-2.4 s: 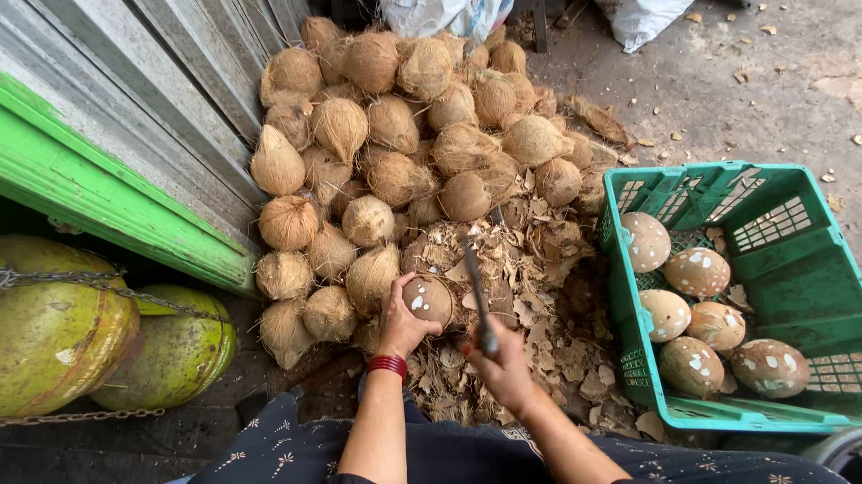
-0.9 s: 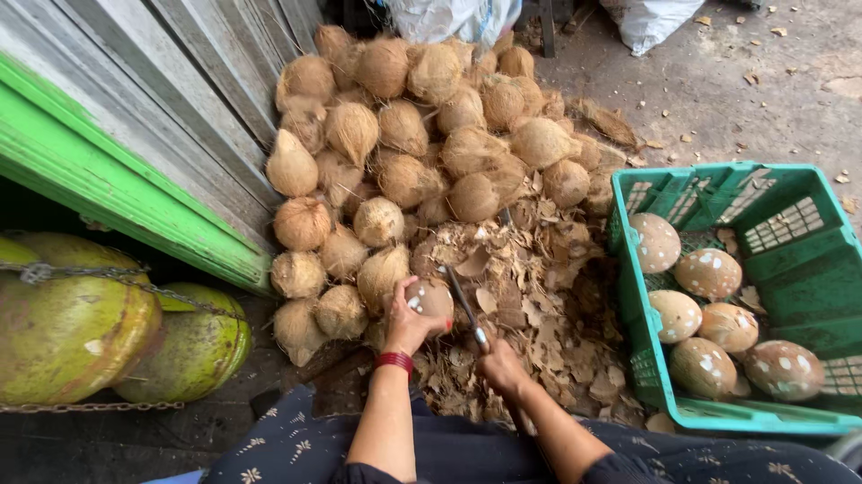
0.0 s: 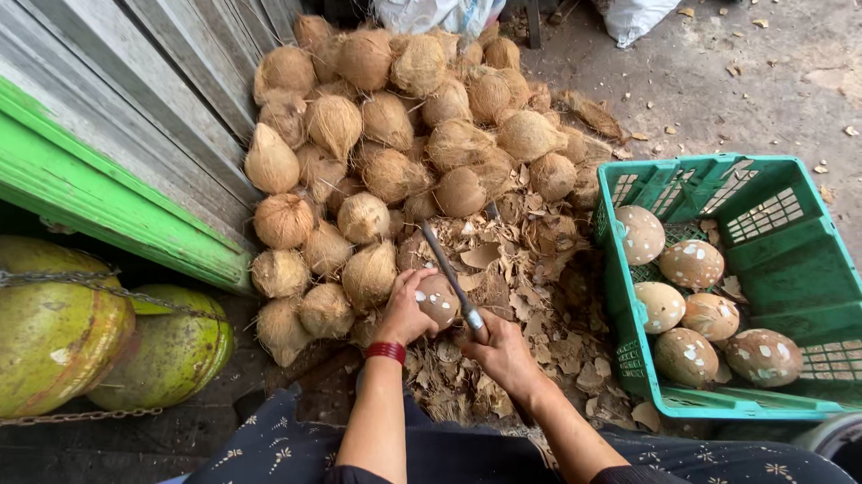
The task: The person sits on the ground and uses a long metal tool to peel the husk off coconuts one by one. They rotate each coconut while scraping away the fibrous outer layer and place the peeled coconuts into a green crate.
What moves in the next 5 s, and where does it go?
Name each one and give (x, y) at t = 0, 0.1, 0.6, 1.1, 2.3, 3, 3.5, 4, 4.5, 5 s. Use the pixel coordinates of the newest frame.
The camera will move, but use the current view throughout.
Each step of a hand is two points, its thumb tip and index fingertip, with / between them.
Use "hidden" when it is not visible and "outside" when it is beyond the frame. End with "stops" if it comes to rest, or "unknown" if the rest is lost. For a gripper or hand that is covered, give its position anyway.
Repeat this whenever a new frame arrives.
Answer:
long-handled metal chopping knife: (470, 313) (465, 323) (482, 299) (489, 318) (467, 323) (477, 330) (467, 318) (491, 331) (476, 317) (490, 318)
smooth brown coconut with white spots: (434, 300) (432, 296) (439, 280) (407, 305) (429, 295) (420, 302) (431, 285) (435, 308) (435, 294) (422, 286)
left hand: (445, 336)/(434, 277) (451, 330)/(433, 273) (461, 314)/(429, 259) (424, 302)/(383, 288) (448, 324)/(415, 270) (442, 323)/(417, 269) (451, 307)/(429, 260) (451, 323)/(424, 275) (456, 318)/(427, 260) (436, 319)/(414, 266)
right hand: (469, 349)/(476, 347) (472, 351)/(474, 352) (473, 339)/(487, 337) (480, 354)/(485, 350) (466, 341)/(455, 333) (471, 363)/(474, 357) (468, 341)/(468, 336) (468, 337)/(478, 337) (474, 355)/(479, 347) (485, 357)/(495, 353)

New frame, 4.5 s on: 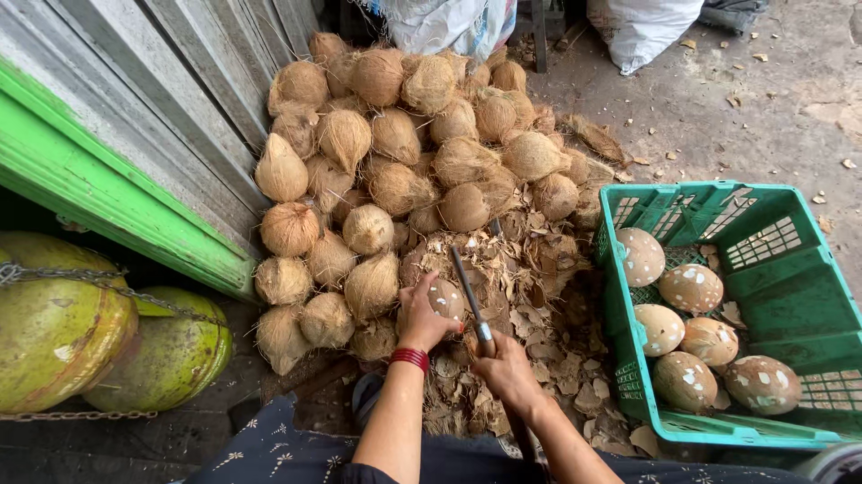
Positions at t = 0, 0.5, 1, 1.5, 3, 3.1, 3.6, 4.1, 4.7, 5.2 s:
smooth brown coconut with white spots: (440, 301) (427, 293) (440, 301) (443, 309) (444, 310) (436, 301) (433, 295) (429, 311) (399, 300) (666, 369)
left hand: (461, 325)/(433, 268) (441, 326)/(421, 273) (465, 329)/(426, 277) (467, 322)/(430, 272) (453, 333)/(433, 281) (446, 336)/(428, 282) (451, 336)/(427, 281) (447, 337)/(422, 283) (358, 293)/(408, 277) (662, 328)/(656, 341)
right hand: (478, 364)/(483, 356) (488, 366)/(498, 362) (477, 351)/(480, 345) (481, 365)/(481, 358) (478, 372)/(471, 360) (479, 383)/(482, 374) (467, 354)/(474, 344) (478, 370)/(478, 361) stops

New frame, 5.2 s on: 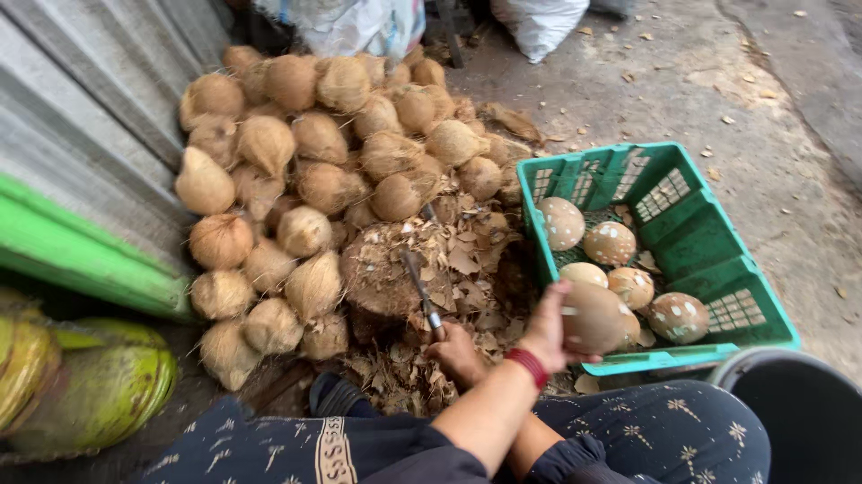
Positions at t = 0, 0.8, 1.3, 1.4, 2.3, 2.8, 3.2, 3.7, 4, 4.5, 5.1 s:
long-handled metal chopping knife: (430, 311) (436, 294) (442, 294) (446, 299) (428, 314) (419, 308) (412, 324) (433, 314) (422, 331) (418, 306) (417, 313)
pale fibrous coconut: (272, 327) (268, 306) (292, 326) (298, 336) (370, 298) (372, 295) (363, 303) (357, 295) (344, 309) (349, 281) (362, 292)
left hand: (569, 278)/(574, 294) (299, 303)/(239, 309) (284, 327)/(280, 337) (283, 333)/(295, 329) (342, 268)/(341, 275) (358, 275)/(339, 275) (356, 277)/(348, 270) (384, 258)/(363, 274) (357, 296)/(319, 305) (388, 308)/(352, 263) (390, 312)/(368, 264)
right hand: (428, 350)/(431, 343) (431, 325)/(438, 322) (446, 326)/(446, 326) (452, 325)/(453, 328) (422, 345)/(422, 340) (411, 345)/(414, 336) (420, 355)/(413, 354) (430, 350)/(433, 346) (425, 362)/(427, 356) (417, 345)/(419, 338) (415, 345)/(419, 341)

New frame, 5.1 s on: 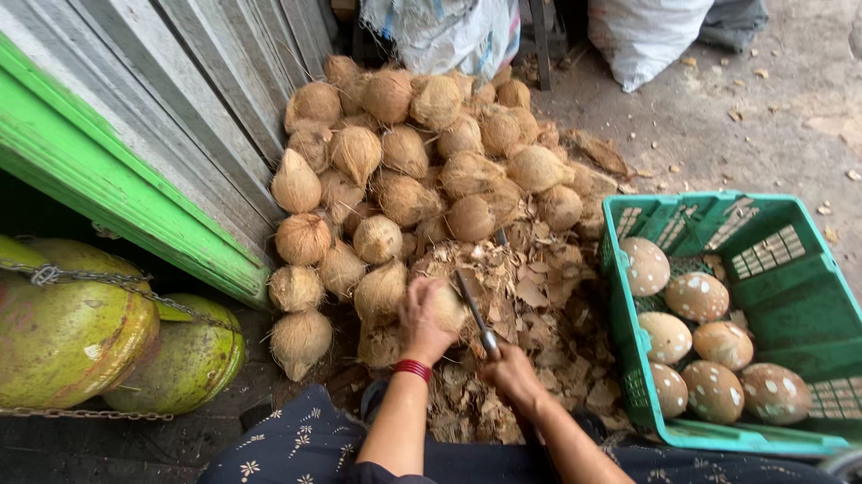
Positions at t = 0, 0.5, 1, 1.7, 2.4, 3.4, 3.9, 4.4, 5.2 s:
long-handled metal chopping knife: (488, 337) (482, 345) (496, 346) (486, 357) (501, 340) (497, 334) (476, 344) (489, 346) (472, 335)
pale fibrous coconut: (438, 308) (428, 304) (434, 318) (428, 319) (433, 319) (408, 296) (431, 313) (438, 314) (440, 309)
left hand: (456, 330)/(442, 278) (452, 330)/(419, 281) (449, 317)/(413, 290) (443, 309)/(409, 282) (446, 346)/(421, 286) (431, 309)/(392, 273) (452, 344)/(417, 286) (449, 339)/(423, 281) (450, 339)/(424, 276)
right hand: (482, 370)/(487, 367) (479, 381)/(475, 369) (481, 384)/(485, 378) (482, 386)/(475, 382) (496, 361)/(494, 359) (490, 365)/(496, 360) (472, 388)/(473, 379) (487, 381)/(482, 375) (475, 372)/(482, 366)

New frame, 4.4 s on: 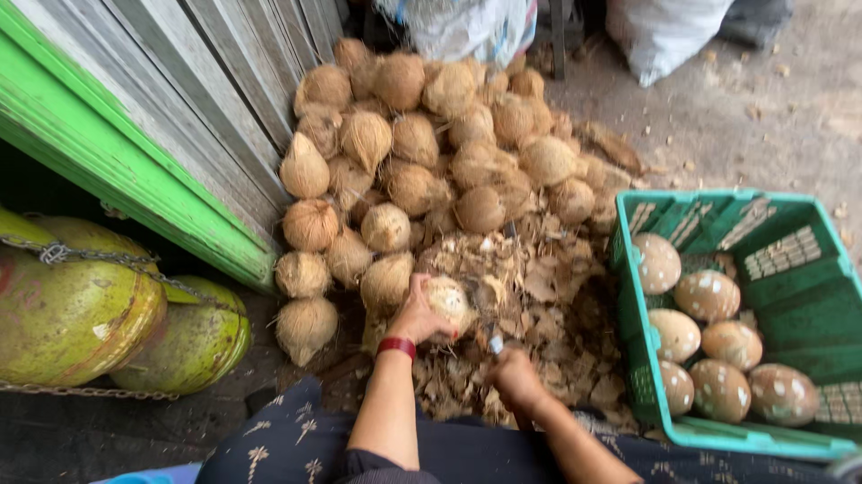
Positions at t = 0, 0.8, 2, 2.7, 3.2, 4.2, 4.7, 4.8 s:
long-handled metal chopping knife: (494, 342) (478, 330) (483, 345) (486, 339) (491, 317) (488, 343) (519, 330) (508, 335)
left hand: (454, 333)/(429, 273) (455, 332)/(431, 267) (472, 325)/(441, 273) (475, 350)/(421, 280) (475, 343)/(416, 281) (467, 343)/(434, 279) (464, 350)/(441, 281) (461, 351)/(438, 281)
right hand: (491, 377)/(486, 371) (480, 368)/(487, 363) (485, 365)/(483, 352) (495, 363)/(493, 359) (496, 341)/(497, 346) (486, 380)/(487, 371) (505, 372)/(514, 369) (495, 363)/(505, 367)

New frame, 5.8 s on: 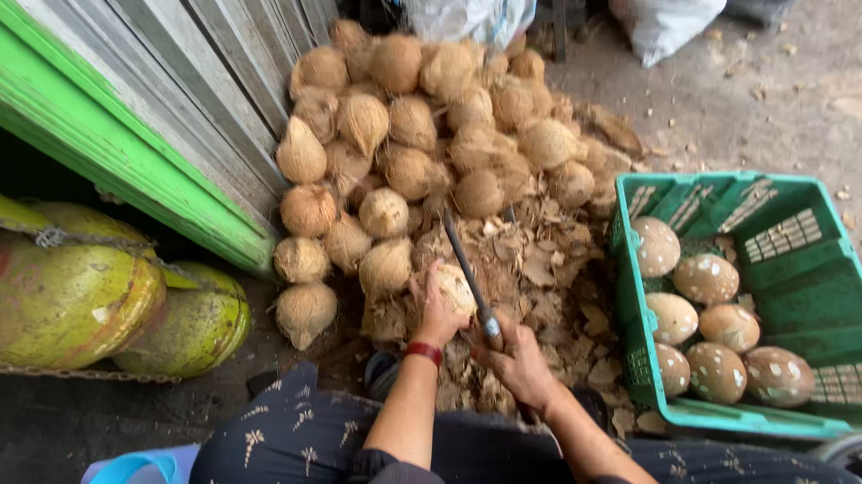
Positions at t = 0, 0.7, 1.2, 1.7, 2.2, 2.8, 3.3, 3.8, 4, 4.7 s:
long-handled metal chopping knife: (486, 316) (494, 319) (486, 317) (510, 327) (503, 316) (491, 311) (490, 311) (486, 328) (488, 317) (492, 324)
right hand: (478, 355)/(481, 349) (482, 350)/(494, 347) (477, 356)/(488, 348) (504, 356)/(506, 352) (499, 350)/(503, 347) (486, 343)/(485, 335) (486, 350)/(494, 346) (487, 361)/(483, 346) (489, 347)/(500, 347) (501, 354)/(491, 342)

